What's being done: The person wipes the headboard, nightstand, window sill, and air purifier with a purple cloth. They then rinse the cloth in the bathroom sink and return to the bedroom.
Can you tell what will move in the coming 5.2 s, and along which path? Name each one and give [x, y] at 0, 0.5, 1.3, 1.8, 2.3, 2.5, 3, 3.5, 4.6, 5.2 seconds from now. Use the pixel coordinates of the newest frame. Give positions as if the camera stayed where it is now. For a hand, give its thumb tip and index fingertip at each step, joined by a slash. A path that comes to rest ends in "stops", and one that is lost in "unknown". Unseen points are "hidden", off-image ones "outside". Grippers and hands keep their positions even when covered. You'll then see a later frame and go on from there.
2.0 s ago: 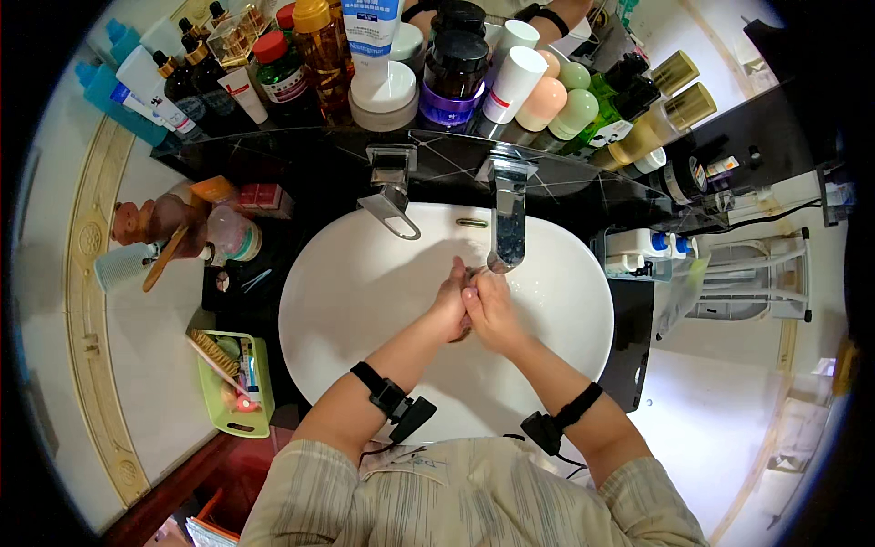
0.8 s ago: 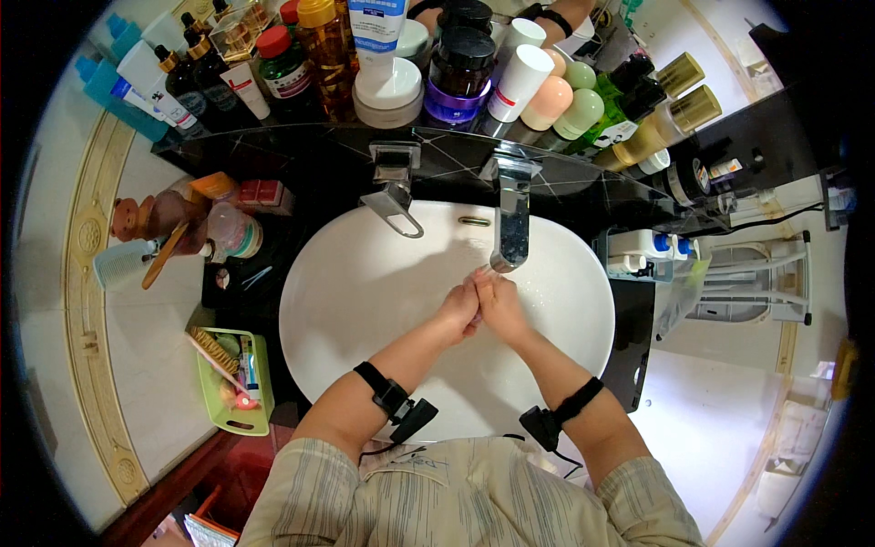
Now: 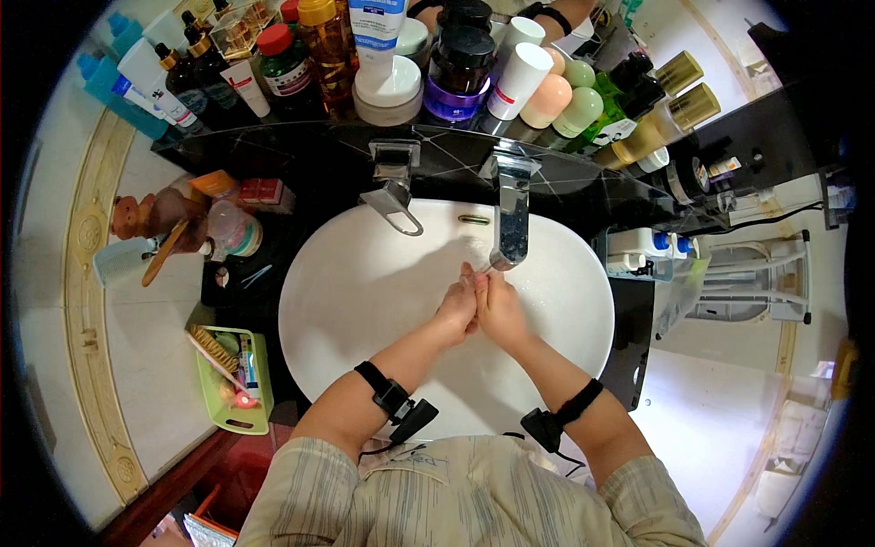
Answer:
purple patterned cloth: [484, 287] [487, 283] [514, 284] [545, 289] [557, 303] [556, 307] [547, 304] [518, 287] [465, 267] [476, 278]
left hand: [466, 261]/[484, 294] [447, 261]/[466, 273] [469, 306]/[470, 284] [441, 292]/[438, 274] [470, 285]/[467, 276] [467, 259]/[464, 264] [467, 232]/[470, 255] [459, 258]/[453, 258] [463, 269]/[471, 247] [446, 279]/[443, 256]
right hand: [477, 279]/[482, 275] [502, 273]/[502, 268] [520, 283]/[520, 262] [561, 275]/[554, 275] [575, 291]/[567, 291] [572, 295]/[563, 294] [562, 293]/[554, 290] [523, 283]/[518, 261] [476, 284]/[482, 266] [505, 272]/[513, 255]

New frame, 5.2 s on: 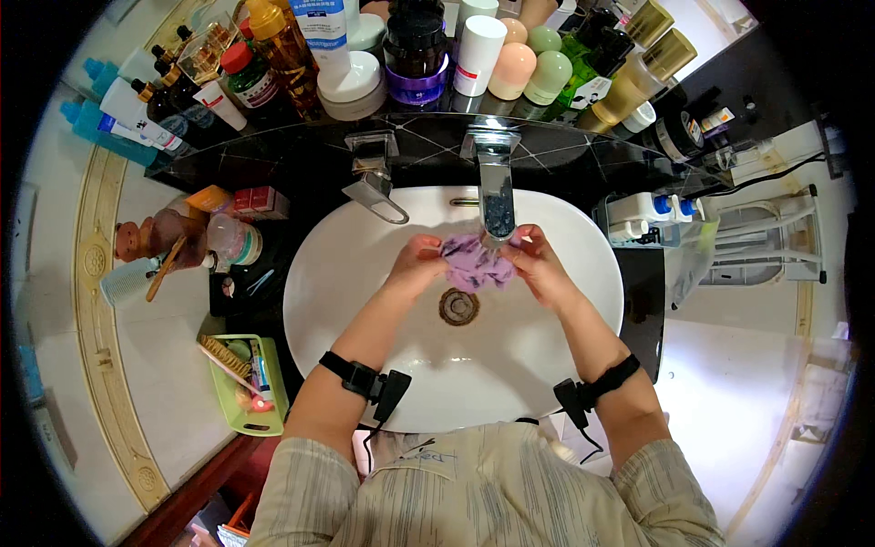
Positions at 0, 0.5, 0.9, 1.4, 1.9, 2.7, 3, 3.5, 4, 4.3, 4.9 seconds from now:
purple patterned cloth: [476, 261] [473, 272] [468, 268] [477, 257] [476, 271] [480, 275] [474, 274] [485, 268] [478, 260] [467, 260] [480, 280]
left hand: [446, 266]/[442, 242] [450, 280]/[443, 262] [445, 242]/[477, 249] [463, 251]/[485, 284] [459, 251]/[475, 260] [469, 250]/[481, 274] [464, 249]/[469, 268] [443, 260]/[444, 262] [462, 255]/[467, 266] [467, 271]/[478, 248] [468, 286]/[469, 266]
right hand: [504, 252]/[511, 234] [484, 263]/[488, 249] [468, 269]/[469, 246] [475, 257]/[474, 249] [503, 250]/[488, 250] [480, 263]/[483, 256] [480, 255]/[479, 257] [519, 255]/[510, 246] [489, 303]/[471, 273] [496, 293]/[488, 279] [493, 241]/[492, 250]

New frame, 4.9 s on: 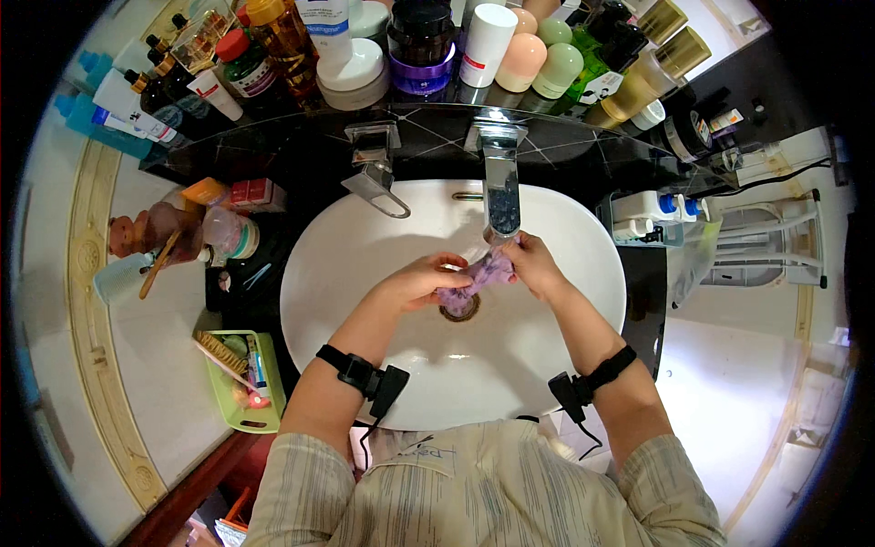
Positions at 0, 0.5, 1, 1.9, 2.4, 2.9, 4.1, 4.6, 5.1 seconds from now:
purple patterned cloth: [481, 276] [471, 275] [473, 276] [477, 277] [481, 257] [480, 256] [487, 312] hidden hidden
left hand: [469, 283]/[470, 261] [458, 238]/[482, 251] [469, 245]/[489, 267] [468, 269]/[479, 252] [487, 269]/[482, 233] [460, 268]/[449, 238] [479, 298]/[488, 257] [469, 273]/[453, 262] [465, 277]/[450, 271]
right hand: [495, 237]/[494, 245] [476, 266]/[475, 246] [475, 257]/[478, 253] [485, 289]/[480, 253] [500, 259]/[489, 242] [494, 240]/[474, 230] [507, 229]/[461, 279] [475, 228]/[458, 266] [457, 250]/[458, 277]

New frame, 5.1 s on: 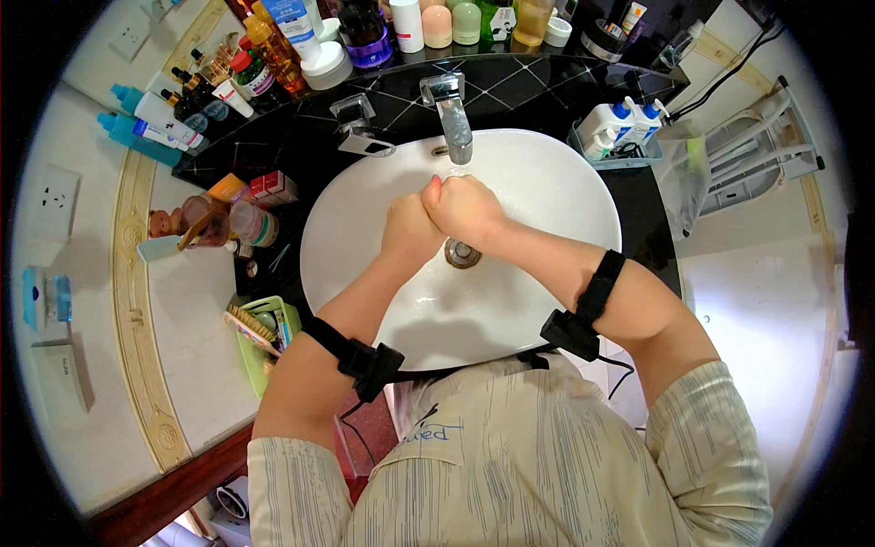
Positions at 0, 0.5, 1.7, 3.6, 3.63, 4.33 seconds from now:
purple patterned cloth: hidden hidden [463, 268] [222, 507] [217, 504] [110, 386]
left hand: [450, 206]/[438, 208] [454, 221]/[444, 227] [446, 285]/[435, 267] [233, 520]/[233, 515] [230, 516]/[229, 513] [104, 384]/[106, 372]
right hand: [434, 180]/[445, 209] [430, 196]/[450, 223] [485, 268]/[476, 256] [215, 507]/[216, 497] [207, 505]/[211, 495] [112, 386]/[117, 385]

